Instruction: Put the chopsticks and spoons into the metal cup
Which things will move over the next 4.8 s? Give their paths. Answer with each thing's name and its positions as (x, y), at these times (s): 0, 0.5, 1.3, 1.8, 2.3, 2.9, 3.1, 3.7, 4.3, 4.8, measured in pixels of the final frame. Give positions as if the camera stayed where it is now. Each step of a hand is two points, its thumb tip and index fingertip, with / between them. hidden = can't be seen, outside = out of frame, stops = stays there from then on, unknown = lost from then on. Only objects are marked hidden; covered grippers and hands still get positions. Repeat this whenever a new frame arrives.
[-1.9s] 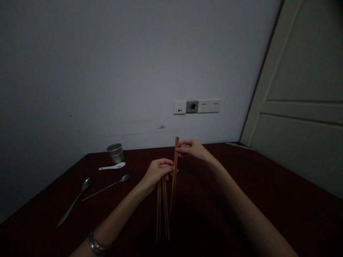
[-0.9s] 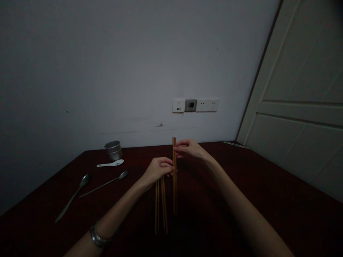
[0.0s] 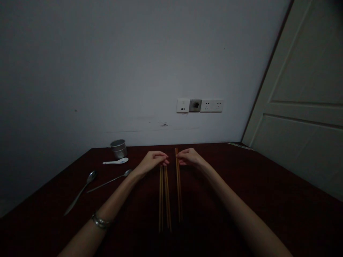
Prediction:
pair of brown wooden chopsticks: (179, 183) (176, 195) (175, 198) stops
metal tablespoon: (83, 191) (83, 191) (83, 191) (83, 191) (83, 191) (83, 191) (83, 191) (81, 191) (80, 189) (116, 174)
left hand: (167, 158)/(168, 159) (155, 158)/(157, 159) (154, 160)/(155, 161) (153, 162)/(155, 161) (152, 161)/(156, 159) (116, 161)/(118, 160) (88, 178)/(85, 179) (87, 188)/(84, 190) (84, 187)/(82, 189) (119, 163)/(117, 166)
right hand: (175, 156)/(177, 157) (172, 169)/(174, 171) (169, 174)/(173, 173) (170, 172)/(173, 173) (178, 159)/(179, 164) (178, 160)/(179, 164) (178, 161)/(179, 165) (177, 162)/(178, 165) (177, 162)/(178, 165) (171, 157)/(172, 161)

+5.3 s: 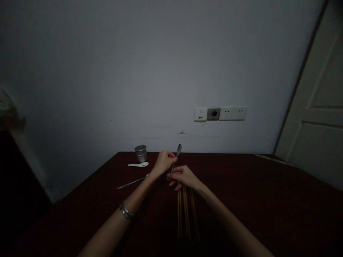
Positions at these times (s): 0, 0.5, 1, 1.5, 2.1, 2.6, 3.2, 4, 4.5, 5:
metal tablespoon: (174, 162) (182, 155) (190, 156) (187, 170) (197, 181) (201, 190) (201, 194) stops
left hand: (176, 158)/(176, 160) (177, 154)/(175, 156) (186, 160)/(188, 153) (190, 168)/(191, 168) (196, 173)/(195, 174) (176, 163)/(178, 167) (173, 164)/(176, 169) (173, 166)/(175, 171) (177, 162)/(179, 167) (146, 167)/(145, 171)
right hand: (167, 175)/(169, 177) (181, 166)/(183, 169) (196, 161)/(199, 166) (195, 162)/(198, 168) (194, 161)/(196, 163) (197, 170)/(198, 174) (197, 181)/(197, 178) (195, 180)/(198, 179) (205, 166)/(204, 171) (205, 167)/(205, 171)

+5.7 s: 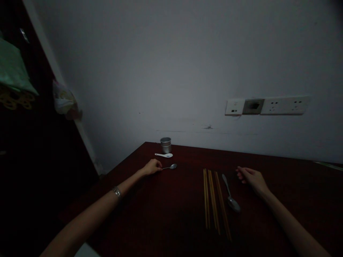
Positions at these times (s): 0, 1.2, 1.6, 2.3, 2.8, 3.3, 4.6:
long thin-handled metal spoon: (162, 168) (166, 168) (188, 166) (209, 168) (212, 153) (209, 156) (244, 184)
left hand: (162, 170)/(162, 169) (165, 169)/(166, 169) (186, 166)/(187, 168) (207, 169)/(208, 169) (200, 142)/(199, 144) (207, 147)/(205, 149) (217, 157)/(217, 161)
right hand: (237, 168)/(236, 172) (236, 167)/(235, 171) (221, 160)/(220, 163) (213, 171)/(212, 173) (213, 157)/(212, 158) (209, 160)/(208, 161) (239, 156)/(241, 159)

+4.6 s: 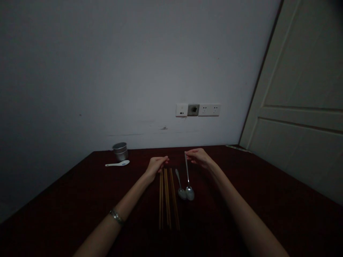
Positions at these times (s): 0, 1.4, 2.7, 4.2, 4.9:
long thin-handled metal spoon: (188, 176) (189, 186) stops
left hand: (168, 157)/(169, 160) (157, 160)/(159, 163) (159, 163)/(161, 166) unknown
right hand: (185, 153)/(186, 155) (182, 168)/(186, 170) (186, 164)/(190, 166) (193, 164)/(194, 169) (193, 164)/(194, 169)

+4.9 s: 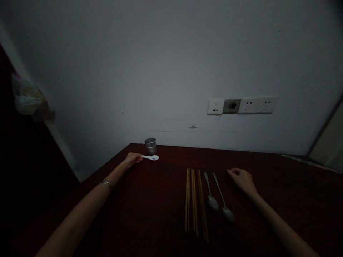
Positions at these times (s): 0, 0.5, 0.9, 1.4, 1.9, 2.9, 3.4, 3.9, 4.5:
white ceramic soup spoon: (151, 158) (178, 163) (210, 176) (213, 177) (229, 186) (227, 189) stops
left hand: (143, 155)/(142, 156) (170, 151)/(171, 153) (208, 156)/(207, 160) (211, 156)/(213, 160) (190, 144)/(192, 147) (180, 151)/(182, 154) (179, 152)/(182, 154) (180, 153)/(182, 155) (163, 131)/(162, 126)
right hand: (228, 170)/(229, 176) (227, 166)/(228, 173) (213, 160)/(210, 164) (210, 165)/(209, 168) (226, 174)/(227, 178) (224, 179)/(226, 183) (224, 179)/(227, 183) (234, 168)/(235, 175) (242, 171)/(240, 170)

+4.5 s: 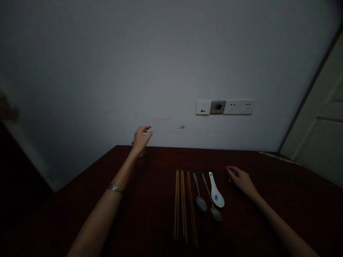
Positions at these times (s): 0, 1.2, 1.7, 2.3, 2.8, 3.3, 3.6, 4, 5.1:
metal cup: (140, 151) (138, 148) (139, 148) (174, 148) (194, 155) stops
left hand: (152, 133)/(151, 127) (143, 148)/(136, 144) (143, 146)/(137, 144) (176, 146)/(172, 143) (198, 155)/(192, 148) (198, 158)/(192, 150) (199, 158)/(191, 149) (200, 161)/(190, 148) (179, 172)/(175, 174)

